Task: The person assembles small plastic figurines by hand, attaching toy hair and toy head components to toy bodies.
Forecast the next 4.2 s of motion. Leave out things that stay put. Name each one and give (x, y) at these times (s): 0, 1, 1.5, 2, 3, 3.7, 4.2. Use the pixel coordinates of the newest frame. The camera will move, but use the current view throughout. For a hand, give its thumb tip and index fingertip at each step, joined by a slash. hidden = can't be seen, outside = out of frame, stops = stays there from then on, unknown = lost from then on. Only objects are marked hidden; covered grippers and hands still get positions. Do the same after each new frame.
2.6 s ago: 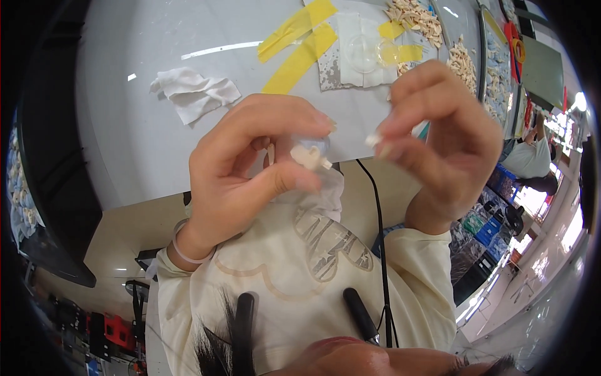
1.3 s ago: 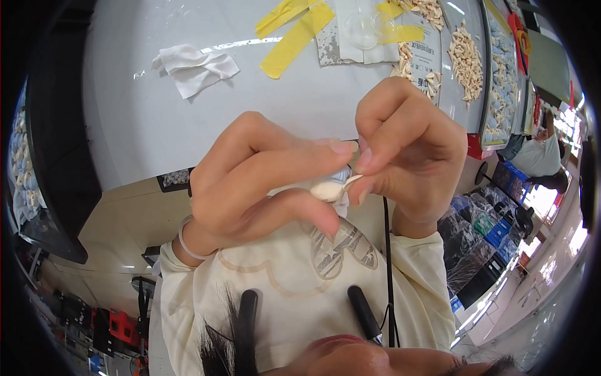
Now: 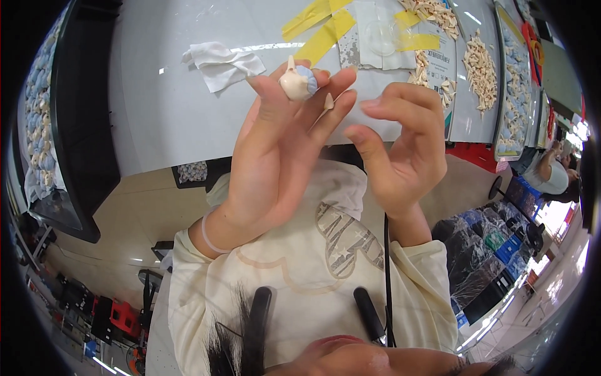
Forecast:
toy head with blue hair: (299, 84) (283, 100) (295, 112) (278, 104) (326, 104) (338, 153) (354, 182)
small beige pointed toy ear: (329, 102) (331, 112) hidden hidden (400, 118) (361, 159) (372, 181)
left hand: (246, 74)/(311, 63) (226, 121)/(282, 63) (272, 136)/(292, 75) (253, 136)/(271, 69) (319, 158)/(321, 80) (335, 202)/(326, 130) (352, 206)/(344, 171)
right hand: (350, 126)/(371, 105) (353, 114)/(360, 106) (343, 122)/(347, 96) (437, 49)/(439, 41) (416, 129)/(425, 108) (351, 163)/(377, 145) (362, 191)/(388, 176)

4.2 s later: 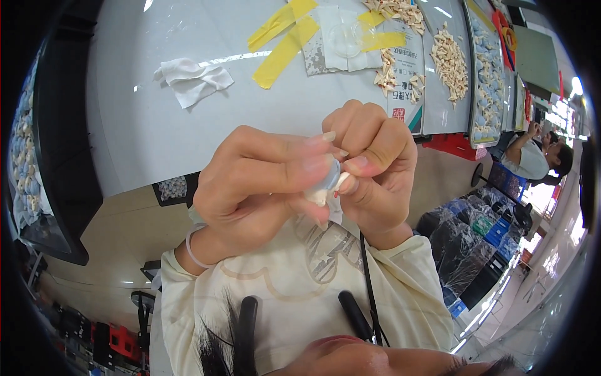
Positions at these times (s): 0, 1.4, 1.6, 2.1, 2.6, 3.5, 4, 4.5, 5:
toy head with blue hair: (324, 182) (311, 177) (317, 171) (483, 98) (497, 97) hidden hidden hidden hidden
small beige pointed toy ear: (342, 180) (324, 183) (336, 186) hidden hidden hidden hidden hidden hidden
toy head with blue hair: hidden hidden hidden hidden hidden (21, 197) (285, 136) (294, 116) (292, 121)
small beige pointed toy ear: hidden hidden hidden hidden hidden hidden (400, 34) (357, 30) (371, 42)
left hand: (326, 206)/(313, 173) (307, 210)/(297, 149) (313, 205)/(288, 120) (238, 255)/(175, 135) unknown
right hand: (332, 190)/(357, 174) (337, 182)/(340, 175) (321, 194)/(337, 160) (471, 107)/(481, 91) (492, 96)/(496, 85) (476, 71)/(479, 68) (409, 31)/(413, 25) (375, 24)/(384, 21) (376, 34)/(380, 28)

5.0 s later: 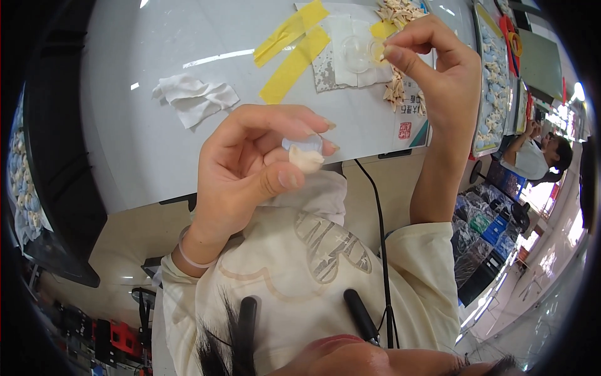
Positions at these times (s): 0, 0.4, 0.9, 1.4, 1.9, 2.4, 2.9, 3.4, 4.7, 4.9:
toy head with blue hair: (304, 152) (308, 173) (326, 176) (331, 205) (277, 154) (281, 142) (296, 142) (298, 167) (309, 163) (315, 173)
small beige pointed toy ear: (383, 56) (406, 107) (349, 183) (345, 200) (295, 146) (297, 138) (312, 142) (321, 160) hidden hidden
small beige pointed toy ear: hidden hidden hidden hidden hidden (403, 23) (439, 117) (419, 73) (351, 177) (338, 177)
left hand: (302, 180)/(301, 125) (312, 207)/(305, 140) (325, 213)/(316, 143) (334, 221)/(330, 188) (296, 198)/(259, 125) (290, 172)/(263, 120) (297, 174)/(285, 117) (305, 198)/(298, 137) (311, 206)/(304, 130) (318, 198)/(312, 141)
right hand: (389, 48)/(394, 42) (405, 104)/(413, 92) (345, 194)/(361, 166) (327, 194)/(361, 190) (441, 71)/(447, 55) (416, 32)/(417, 23) (441, 120)/(449, 107) (425, 74)/(429, 62) (360, 181)/(377, 145) (341, 191)/(356, 161)

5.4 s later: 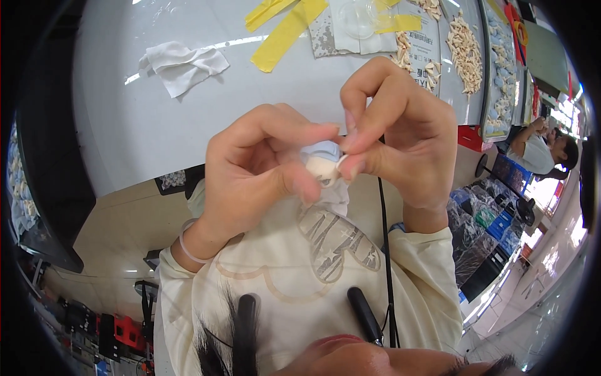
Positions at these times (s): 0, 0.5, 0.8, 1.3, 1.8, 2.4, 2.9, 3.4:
toy head with blue hair: (322, 163) (319, 163) (324, 169) (315, 139) (312, 136) (317, 137) (421, 101) (499, 75)
small beige pointed toy ear: (342, 162) (338, 165) (339, 174) (337, 150) hidden hidden hidden hidden
left hand: (319, 187)/(321, 131) (312, 195)/(318, 127) (321, 207)/(321, 136) (308, 165)/(305, 98) (306, 153)/(307, 79) (300, 157)/(312, 91) (269, 192)/(261, 110) unknown
right hand: (332, 177)/(356, 144) (326, 178)/(353, 144) (327, 183)/(357, 153) (329, 188)/(349, 119) (328, 141)/(332, 112) (334, 136)/(340, 117) (427, 106)/(440, 89) (497, 76)/(498, 64)

